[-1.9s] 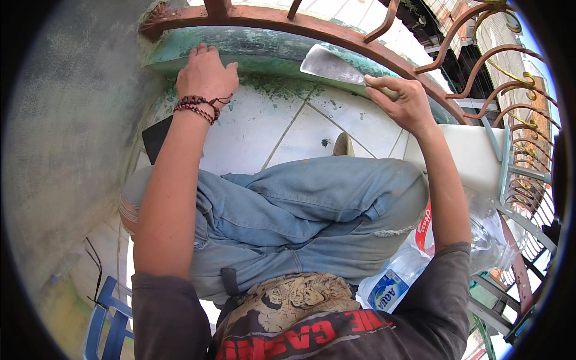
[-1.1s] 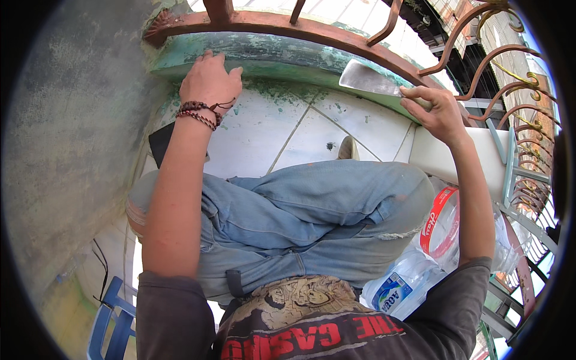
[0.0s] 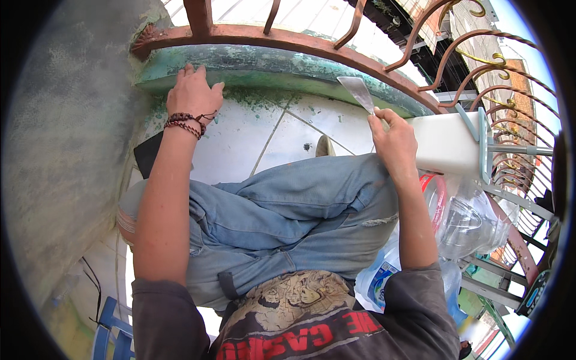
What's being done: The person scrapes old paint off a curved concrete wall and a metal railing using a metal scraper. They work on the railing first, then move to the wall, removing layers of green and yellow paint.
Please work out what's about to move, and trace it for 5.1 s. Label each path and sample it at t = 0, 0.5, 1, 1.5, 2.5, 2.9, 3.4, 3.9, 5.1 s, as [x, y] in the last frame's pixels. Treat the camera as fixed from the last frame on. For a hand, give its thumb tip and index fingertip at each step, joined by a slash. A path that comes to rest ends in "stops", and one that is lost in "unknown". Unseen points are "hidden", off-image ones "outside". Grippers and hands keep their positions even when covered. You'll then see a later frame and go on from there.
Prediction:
metal paint scraper with wooden handle: [364, 101] [384, 106] [382, 106] [390, 108] [375, 111] [373, 109] [371, 109] [398, 118] [400, 108]
left hand: [219, 85]/[200, 66] [220, 86]/[202, 65] [218, 84]/[201, 65] [216, 86]/[201, 61] [209, 87]/[194, 65] [209, 88]/[193, 64] [210, 89]/[194, 64] [208, 93]/[192, 64] [208, 95]/[201, 58]
right hand: [374, 118]/[378, 113] [393, 121]/[396, 118] [387, 120]/[391, 118] [396, 125]/[400, 119] [389, 128]/[389, 120] [388, 127]/[388, 119] [384, 128]/[385, 121] [401, 129]/[403, 129] [405, 127]/[402, 124]

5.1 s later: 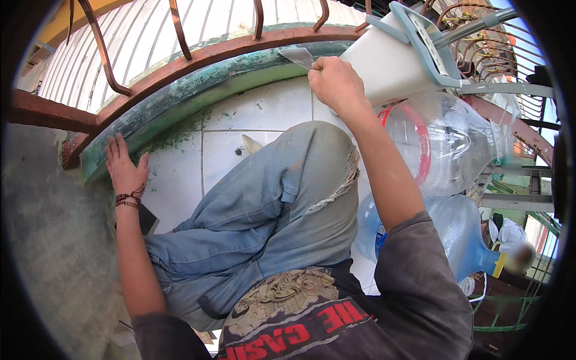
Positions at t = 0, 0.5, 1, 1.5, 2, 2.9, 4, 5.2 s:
metal paint scraper with wooden handle: [304, 60] [302, 55] [304, 54] [312, 57] [318, 56] [317, 50] [309, 58] [282, 76]
left hand: [141, 155]/[118, 132] [138, 155]/[117, 130] [131, 154]/[113, 132] [140, 154]/[117, 130] [140, 152]/[117, 128] [144, 157]/[121, 131] [166, 173]/[120, 144] [160, 161]/[125, 130]
right hand: [320, 77]/[319, 74] [317, 73]/[315, 70] [313, 73]/[311, 72] [325, 74]/[323, 71] [330, 71]/[329, 67] [328, 67]/[327, 63] [319, 74]/[323, 70] [286, 83]/[291, 79]

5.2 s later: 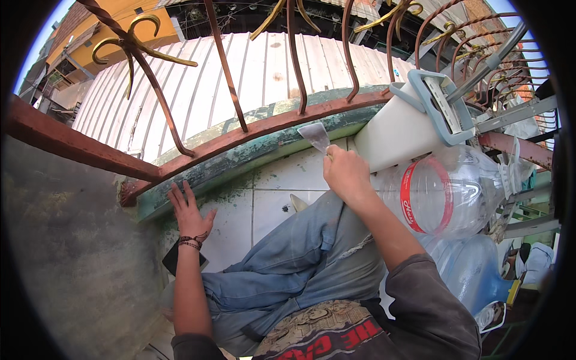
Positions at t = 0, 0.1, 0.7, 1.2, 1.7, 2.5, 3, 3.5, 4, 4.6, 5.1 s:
metal paint scraper with wooden handle: [320, 143] [317, 127] [328, 125] [344, 122] [346, 114] [346, 107] [348, 119] [350, 117] [348, 134] [346, 141] [330, 129]
left hand: [212, 211]/[180, 180] [209, 208]/[180, 179] [204, 208]/[182, 179] [206, 212]/[181, 183] [189, 204]/[169, 180] [174, 201]/[153, 181] [191, 214]/[164, 192] [206, 207]/[171, 190] [211, 212]/[184, 186] [218, 217]/[186, 189] [216, 217]/[185, 186]
right hand: [325, 150]/[329, 145] [322, 142]/[325, 139] [337, 148]/[337, 146] [352, 141]/[352, 137] [339, 137]/[335, 138] [328, 130]/[326, 126] [357, 139]/[356, 139] [357, 133]/[357, 128] [355, 144]/[358, 137] [350, 149]/[352, 142] [336, 150]/[339, 144]

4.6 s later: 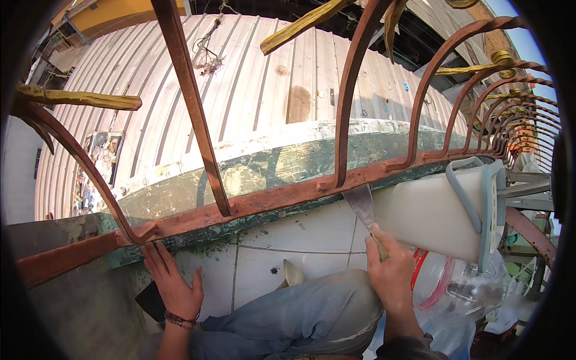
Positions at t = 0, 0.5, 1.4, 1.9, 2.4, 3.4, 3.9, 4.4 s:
metal paint scraper with wooden handle: [367, 217] [351, 195] [249, 263] [256, 269] [269, 257] [266, 249] [258, 267] [253, 269]
left hand: [194, 271]/[155, 242] [193, 269]/[154, 239] [128, 296]/[126, 300] [157, 333]/[149, 330] [209, 358]/outside [112, 346]/[97, 355] unknown
right hand: [370, 231]/[374, 219] [353, 229]/[358, 217] [266, 281]/[270, 264] [264, 280]/[268, 266] [270, 267]/[277, 256] [274, 260]/[276, 244] [264, 281]/[270, 254] [265, 282]/[270, 258]

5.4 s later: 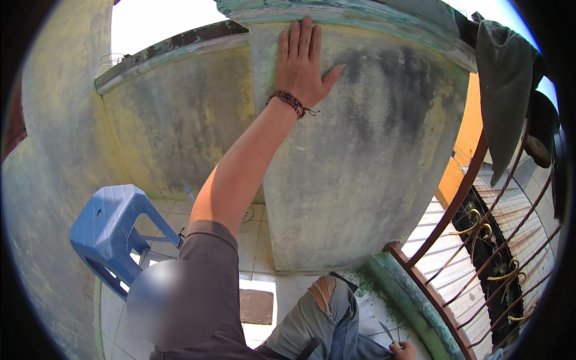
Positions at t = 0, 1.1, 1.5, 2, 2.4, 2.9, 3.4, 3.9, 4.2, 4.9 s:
left hand: [342, 69]/[319, 30] [352, 38]/outside [381, 50]/[369, 9] [378, 105]/[372, 70] [360, 201]/[371, 185] [357, 287]/[349, 284] [353, 312]/[340, 301] [349, 319]/[342, 309] [350, 318]/[344, 309] [373, 298]/[368, 294]

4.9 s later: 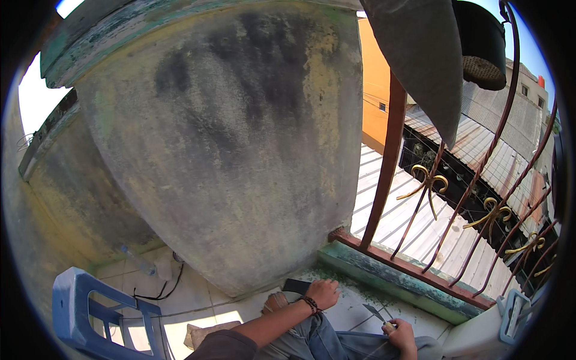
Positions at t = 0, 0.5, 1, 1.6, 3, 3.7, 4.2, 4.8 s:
metal paint scraper with wooden handle: [380, 318] [380, 320] [383, 288] [341, 50] [320, 39] [322, 43] [316, 36] [314, 33]
left hand: [339, 292]/[333, 289] [340, 292]/[334, 289] [341, 289]/[336, 286] [343, 290]/[341, 287] stops
right hand: [383, 328]/[389, 324] [384, 329]/[390, 324] [387, 306]/[391, 296] [334, 81]/[346, 62] [312, 62]/[326, 46] [315, 63]/[326, 43] [312, 62]/[318, 49] [314, 57]/[319, 46]

